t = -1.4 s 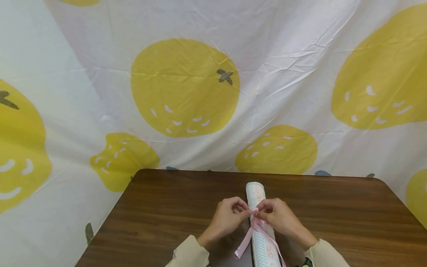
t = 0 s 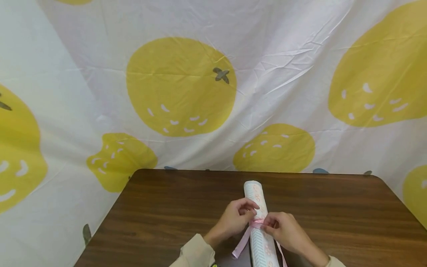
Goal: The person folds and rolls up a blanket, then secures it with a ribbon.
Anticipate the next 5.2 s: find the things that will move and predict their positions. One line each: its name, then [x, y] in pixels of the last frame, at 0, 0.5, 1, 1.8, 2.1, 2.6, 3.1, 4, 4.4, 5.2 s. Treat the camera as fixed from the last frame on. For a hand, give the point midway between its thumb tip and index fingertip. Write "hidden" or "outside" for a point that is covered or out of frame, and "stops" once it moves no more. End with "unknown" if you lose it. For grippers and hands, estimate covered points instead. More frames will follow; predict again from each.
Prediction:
left hand: [257, 207] [261, 216] [258, 218] [256, 215] [255, 212] stops
right hand: [262, 223] [262, 220] [261, 212] [258, 210] [259, 210] [259, 212] [258, 212] [258, 215] [259, 214] [260, 210]

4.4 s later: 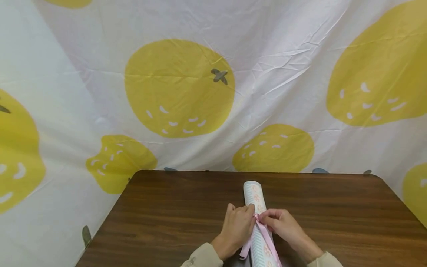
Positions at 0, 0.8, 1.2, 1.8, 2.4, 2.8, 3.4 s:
left hand: [253, 211] [253, 212] [251, 209] [247, 209] [243, 210] stops
right hand: [259, 214] [259, 210] [263, 206] [268, 205] [269, 208] [271, 210] [271, 211]

